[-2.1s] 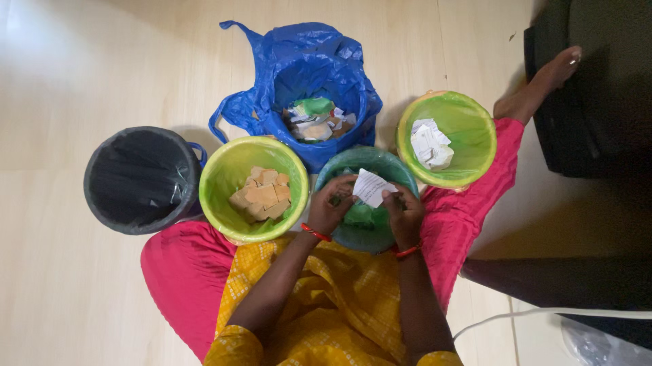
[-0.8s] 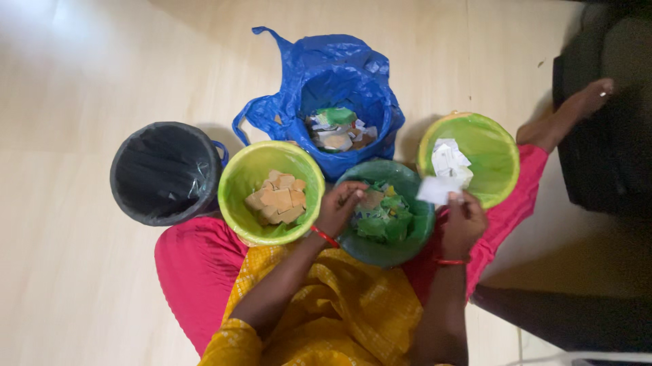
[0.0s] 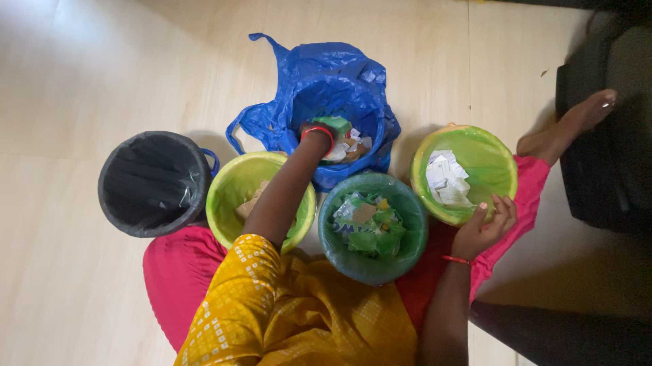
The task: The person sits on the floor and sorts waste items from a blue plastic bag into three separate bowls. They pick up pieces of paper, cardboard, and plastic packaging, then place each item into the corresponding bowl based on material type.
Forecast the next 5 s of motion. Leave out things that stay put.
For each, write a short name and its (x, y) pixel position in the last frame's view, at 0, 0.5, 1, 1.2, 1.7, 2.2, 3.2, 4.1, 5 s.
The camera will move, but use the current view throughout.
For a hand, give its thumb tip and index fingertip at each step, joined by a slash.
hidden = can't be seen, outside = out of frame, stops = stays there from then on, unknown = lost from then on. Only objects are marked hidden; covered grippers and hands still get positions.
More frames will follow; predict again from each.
triangular white packaging piece with dark printed side: hidden hidden (345, 136) (346, 156) (352, 209) (347, 238) (366, 219) (361, 229) (366, 234)
left hand: (324, 143)/(326, 138) (320, 144)/(322, 139) (332, 129)/(339, 129) (329, 162)/(334, 155) (335, 214)/(332, 198) (337, 241)/(333, 225) (348, 225)/(350, 216) (338, 219)/(348, 205) (338, 220)/(343, 209)
right hand: (484, 205)/(494, 197) (485, 206)/(488, 195) (479, 207)/(485, 198) (472, 210)/(480, 201) (365, 238)/(368, 226) (351, 241)/(358, 236) (382, 230)/(396, 217) (388, 232)/(388, 222) (392, 234)/(386, 229)

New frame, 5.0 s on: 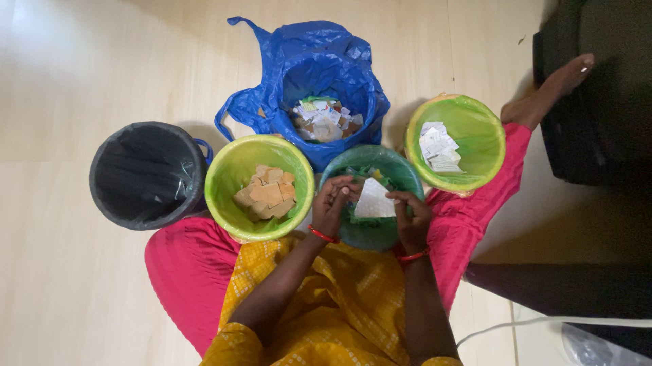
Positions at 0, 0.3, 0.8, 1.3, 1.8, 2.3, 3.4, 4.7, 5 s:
small white square packaging piece: hidden hidden hidden hidden (354, 159) (358, 179) (363, 190) (349, 190) (349, 190)
small corrugated cardboard piece: hidden hidden hidden hidden hidden hidden (384, 185) (268, 176) (270, 172)
left hand: (346, 190)/(350, 179) (346, 176)/(350, 168) (337, 109)/(340, 108) (329, 102)/(328, 100) (357, 163)/(350, 166) (359, 181)/(362, 181) (349, 195)/(367, 185) (272, 173)/(270, 165) (258, 170)/(260, 163)
right hand: (398, 199)/(392, 196) (391, 200)/(386, 192) (394, 201)/(392, 194) (395, 199)/(393, 192) (395, 198)/(394, 192) (383, 214)/(374, 206) (399, 201)/(394, 197) stops

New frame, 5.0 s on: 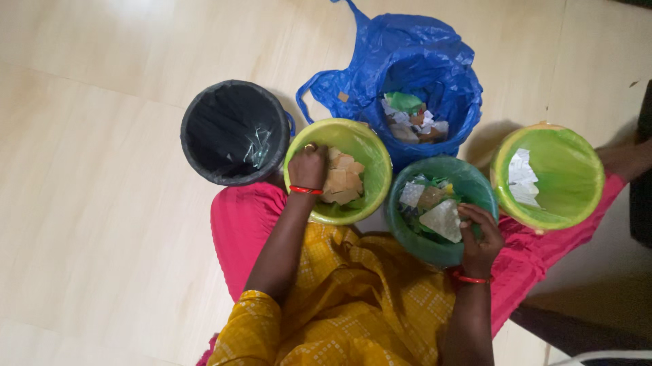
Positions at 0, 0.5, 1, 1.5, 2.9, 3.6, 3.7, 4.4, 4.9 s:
green plastic piece: (403, 102) (403, 102) (403, 102) (403, 102) (411, 191) (392, 192) (392, 192) (396, 192) (432, 205)
left hand: (321, 153)/(324, 147) (321, 146)/(325, 134) (317, 146)/(322, 137) (320, 148)/(326, 139) (393, 205)/(397, 181) (381, 197)/(383, 174) (380, 199)/(384, 183) (380, 195)/(384, 188) (382, 192)/(382, 186)
right hand: (461, 220)/(462, 210) (462, 215)/(464, 204) (421, 117)/(419, 109) (396, 134)/(389, 120) (415, 202)/(414, 182) (391, 200)/(399, 189) (391, 200)/(405, 188) (403, 200)/(412, 190) (449, 213)/(456, 208)

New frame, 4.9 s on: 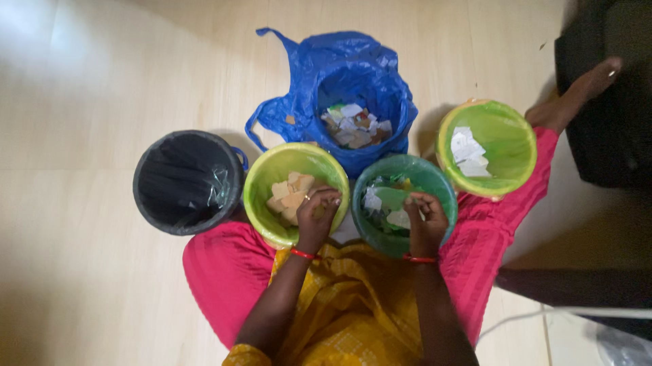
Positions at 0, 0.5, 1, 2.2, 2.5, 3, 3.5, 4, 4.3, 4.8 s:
green plastic piece: (392, 198) (406, 207) (394, 216) stops
brown cardboard scrap: (392, 193) (392, 193) (392, 193) (316, 187) (298, 188) hidden hidden hidden hidden hidden
left hand: (339, 200)/(337, 194) (335, 199)/(336, 194) (336, 200)/(335, 195) (310, 195)/(314, 191) (286, 191)/(289, 186) (296, 196)/(294, 180) (297, 197)/(298, 183) (299, 203)/(305, 190) (302, 202)/(306, 190) (304, 204)/(309, 191)
right hand: (408, 202)/(413, 196) (420, 205)/(422, 201) (399, 189)/(400, 185) (335, 224)/(331, 213) (318, 235)/(313, 216) (341, 129)/(336, 118) (365, 144)/(363, 127) (338, 149)/(327, 113) (327, 139)/(330, 128) (340, 141)/(339, 133)

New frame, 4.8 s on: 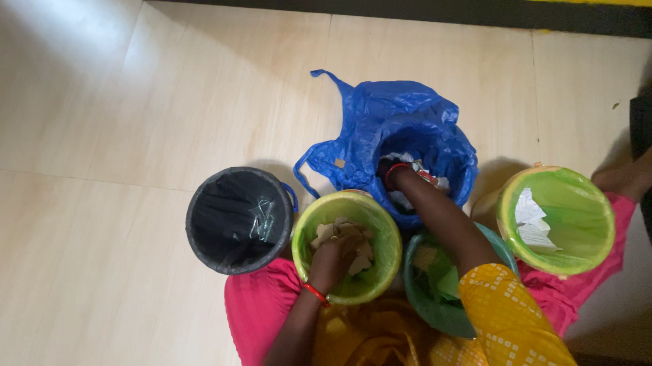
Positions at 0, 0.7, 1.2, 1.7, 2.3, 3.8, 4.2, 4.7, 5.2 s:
clear plastic shard: hidden (397, 163) (414, 183) (408, 176) (370, 180) (238, 205) (243, 227) stops
small rectangular cardboard piece: hidden hidden (435, 180) (425, 174) (435, 166) (422, 182) (429, 170) (417, 249) (393, 273)
left hand: (354, 252)/(360, 239) (353, 248)/(361, 238) (404, 191)/(398, 163) (407, 179)/(405, 164) (359, 177)/(355, 165) (234, 196)/(233, 187) (371, 252)/(376, 242) (384, 268)/(381, 244) (387, 284)/(388, 271)
right hand: (385, 180)/(384, 172) (405, 172)/(404, 155) (424, 190)/(430, 170) (420, 179)/(423, 159) (432, 173)/(440, 149) (421, 180)/(422, 168) (429, 172)/(434, 164) (425, 248)/(429, 236) (398, 271)/(402, 260)

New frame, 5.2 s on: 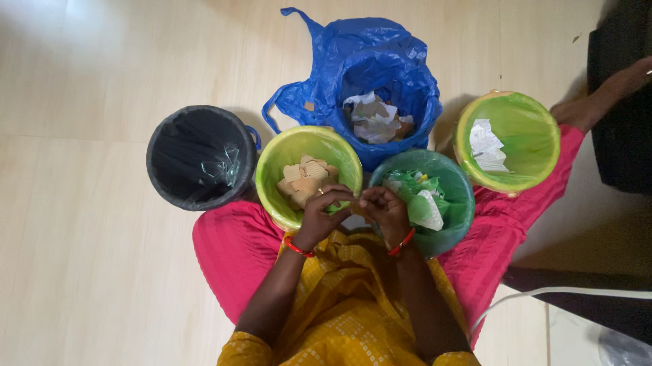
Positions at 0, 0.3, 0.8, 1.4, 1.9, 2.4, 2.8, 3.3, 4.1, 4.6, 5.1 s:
small rectangular cardboard piece: (358, 204) (356, 200) (353, 193) (344, 190) (349, 190) (340, 189) (320, 181) (325, 183) hidden hidden hidden
white printed paper strip: hidden hidden hidden hidden hidden hidden hidden hidden (377, 210) (386, 197) (378, 201)
left hand: (351, 212)/(351, 200) (350, 202)/(347, 196) (347, 196)/(345, 182) (337, 194)/(335, 182) (340, 196)/(339, 184) (331, 188)/(330, 177) (323, 188)/(326, 179) (326, 187)/(331, 182) (354, 196)/(353, 180) (353, 199)/(357, 190) (358, 205)/(365, 183)
right hand: (364, 204)/(367, 195) (377, 196)/(365, 195) (364, 196)/(363, 187) (361, 211)/(372, 181) (428, 270)/(437, 247) (406, 93)/(400, 90) (374, 104)/(362, 98) (374, 108)/(365, 99) (400, 201)/(401, 194) (401, 203)/(411, 194) (394, 206)/(407, 193)

